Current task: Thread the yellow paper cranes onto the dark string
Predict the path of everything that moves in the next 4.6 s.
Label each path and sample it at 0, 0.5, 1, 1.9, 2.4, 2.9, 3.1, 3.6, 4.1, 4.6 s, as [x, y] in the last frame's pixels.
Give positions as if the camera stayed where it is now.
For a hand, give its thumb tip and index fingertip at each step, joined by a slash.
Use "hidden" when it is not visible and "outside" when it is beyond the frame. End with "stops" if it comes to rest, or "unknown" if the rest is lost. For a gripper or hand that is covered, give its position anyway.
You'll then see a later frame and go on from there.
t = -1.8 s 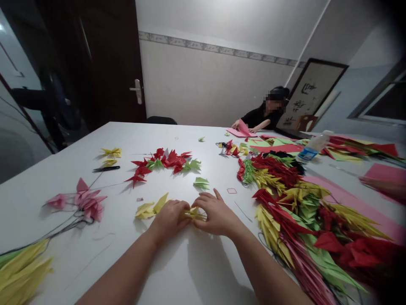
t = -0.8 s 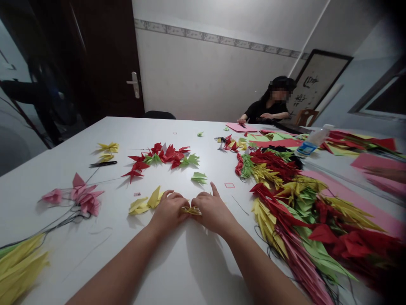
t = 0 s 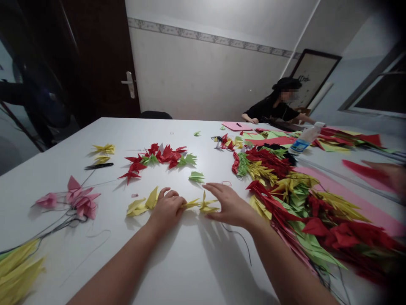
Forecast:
strand of yellow paper cranes: [147, 203] [148, 203] [153, 201] [153, 201] [152, 203] [171, 203] [170, 204] [171, 205] [159, 209] [152, 211]
yellow paper crane: [206, 207] [197, 205] [210, 205] [205, 199] [209, 208] [213, 204] [218, 200] [220, 199] [206, 209] [206, 209]
dark string: [240, 235] [238, 243] [237, 239] [239, 241] [229, 214] [231, 199] [234, 193] [235, 196] [231, 205] [228, 208]
left hand: [183, 206]/[186, 208] [182, 206]/[187, 199] [203, 208]/[200, 206] [202, 202]/[201, 202] [204, 209]/[204, 208] [154, 208]/[151, 192] [137, 217]/[140, 203] [138, 208]/[135, 199] [134, 209]/[136, 203] [131, 208]/[135, 200]
right hand: [207, 214]/[202, 186] [208, 208]/[203, 209] [209, 209]/[204, 210] [207, 213]/[205, 212] [224, 193]/[228, 205] [228, 189]/[229, 197] [231, 186]/[230, 193] [235, 185]/[235, 192] [168, 204]/[168, 191] [158, 212]/[152, 211]

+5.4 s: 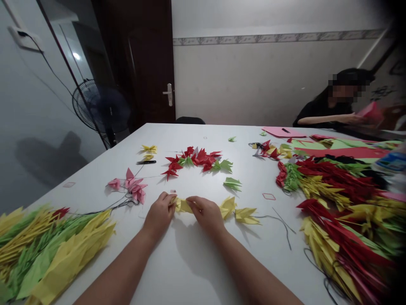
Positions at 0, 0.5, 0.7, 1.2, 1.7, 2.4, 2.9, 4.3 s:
left hand: [174, 201]/[177, 196] [173, 204]/[178, 201] [172, 206]/[178, 200] [173, 206]/[177, 195] [177, 210]/[181, 196] [178, 213]/[180, 197] [183, 214]/[182, 203] [174, 207]/[177, 204]
right hand: [191, 202]/[186, 201] [190, 204]/[190, 206] [191, 202]/[190, 204] [189, 203]/[187, 203] [190, 205]/[185, 202] [191, 203]/[185, 202] [191, 204]/[185, 198] [222, 210]/[215, 210]

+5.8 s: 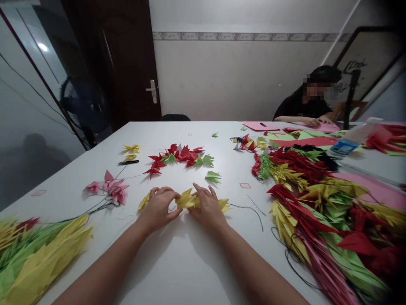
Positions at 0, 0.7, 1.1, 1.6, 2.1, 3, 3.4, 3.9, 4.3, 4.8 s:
strand of yellow paper cranes: [184, 201] [190, 201] [184, 199] [178, 197] [179, 208] [179, 206] [179, 206] [176, 207] [174, 209] [172, 207]
left hand: [180, 208]/[180, 201] [192, 210]/[191, 193] [181, 200]/[187, 184] [174, 197]/[177, 184] [180, 212]/[181, 186] [169, 219]/[175, 200] [174, 221]/[171, 207] [177, 218]/[169, 206] [178, 215]/[173, 205] [175, 211]/[174, 202]
right hand: [193, 205]/[191, 185] [195, 203]/[191, 207] [196, 199]/[194, 202] [200, 195]/[195, 188] [185, 204]/[184, 199] [192, 202]/[190, 199] [189, 200]/[188, 199] [185, 202]/[184, 202] [181, 204]/[179, 203] [183, 204]/[181, 200]

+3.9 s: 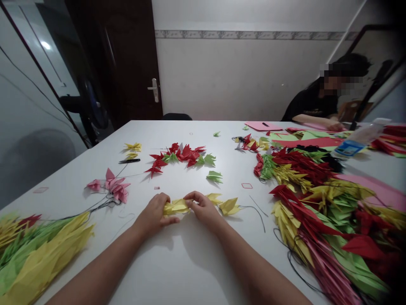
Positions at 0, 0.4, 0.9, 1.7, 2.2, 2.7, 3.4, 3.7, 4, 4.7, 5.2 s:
strand of yellow paper cranes: [177, 207] [175, 208] [174, 206] [173, 208] [172, 210] [173, 208] [159, 202] [160, 203] [159, 202] [156, 202] [154, 202]
dark string: [254, 208] [254, 208] [254, 208] [254, 208] [254, 208] [254, 208] [181, 204] [179, 204] [177, 205] [177, 210] [171, 209]
left hand: [179, 217]/[170, 206] [180, 215]/[174, 205] [177, 210]/[175, 202] [175, 214]/[174, 204] [176, 213]/[175, 208] [174, 212]/[177, 203] [155, 202]/[162, 195] [157, 201]/[160, 199] [157, 201]/[159, 198] [156, 200]/[156, 199] [151, 199]/[153, 196]
right hand: [186, 201]/[185, 201] [183, 204]/[181, 203] [184, 204]/[182, 199] [180, 210]/[177, 199] [178, 215]/[175, 211] [182, 210]/[176, 205] [203, 199]/[198, 192] [202, 202]/[198, 193] [202, 204]/[198, 197] [199, 198]/[200, 197] [194, 206]/[187, 202]

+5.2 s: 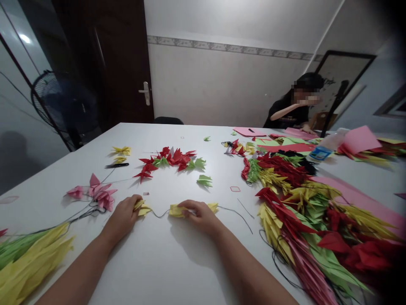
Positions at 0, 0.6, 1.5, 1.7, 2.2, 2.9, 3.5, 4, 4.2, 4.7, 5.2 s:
strand of yellow paper cranes: [143, 208] [143, 209] [161, 212] [160, 214] [162, 216] [160, 214] [158, 215] [160, 214] [161, 215] [159, 215] [157, 215]
yellow paper crane: [211, 208] [204, 209] [186, 202] [184, 202] [183, 201] [200, 193] [223, 222] stops
dark string: [160, 215] [158, 215] [202, 202] [201, 202] [201, 201] [207, 203] [220, 206] [220, 206] [220, 206] [220, 206] [177, 211]
left hand: [140, 205]/[142, 202] [137, 209]/[144, 202] [155, 215]/[158, 208] [163, 224]/[162, 201] [165, 224]/[168, 208] [161, 220]/[165, 207] [160, 221]/[161, 206] [156, 210]/[163, 205] [158, 213]/[165, 206] [160, 218]/[163, 208] [157, 218]/[160, 210]
right hand: [184, 212]/[177, 207] [180, 211]/[174, 209] [178, 212]/[176, 214] [177, 215]/[175, 217] [174, 217]/[172, 218] [176, 208]/[170, 201] [170, 212]/[171, 210] [168, 211]/[170, 211] [167, 211]/[168, 211] [170, 223]/[169, 203] [182, 212]/[178, 209]

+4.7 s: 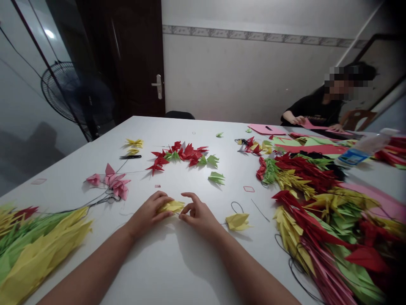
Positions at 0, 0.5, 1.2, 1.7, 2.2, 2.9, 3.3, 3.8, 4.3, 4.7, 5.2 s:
strand of yellow paper cranes: [172, 208] [169, 208] [171, 210] [174, 209] [171, 209] [167, 204] [170, 209] [161, 206] [152, 206] stops
yellow paper crane: [237, 222] [237, 222] [237, 222] [237, 222] [237, 222] [237, 222] [237, 222] [237, 222] [237, 222] [230, 222] [222, 219]
dark string: [235, 206] [188, 206] [221, 227] [221, 225] [183, 214] [182, 208] [184, 207] [198, 215] [235, 205] [232, 207] [239, 208]
left hand: [172, 210]/[174, 202] [169, 211]/[171, 203] [169, 211]/[173, 203] [178, 217]/[177, 207] [173, 211]/[175, 204] [169, 204]/[171, 200] [170, 214]/[173, 207] [158, 203]/[167, 194] [230, 237]/[226, 207] [226, 230]/[228, 218] [220, 226]/[220, 213]
right hand: [182, 217]/[180, 197] [193, 207]/[190, 203] [184, 204]/[183, 206] [181, 205]/[180, 210] [188, 212]/[184, 214] [187, 212]/[184, 214] [189, 208]/[186, 210] [249, 190]/[244, 190] [240, 205]/[243, 207] [242, 207]/[242, 210] [253, 200]/[255, 198]

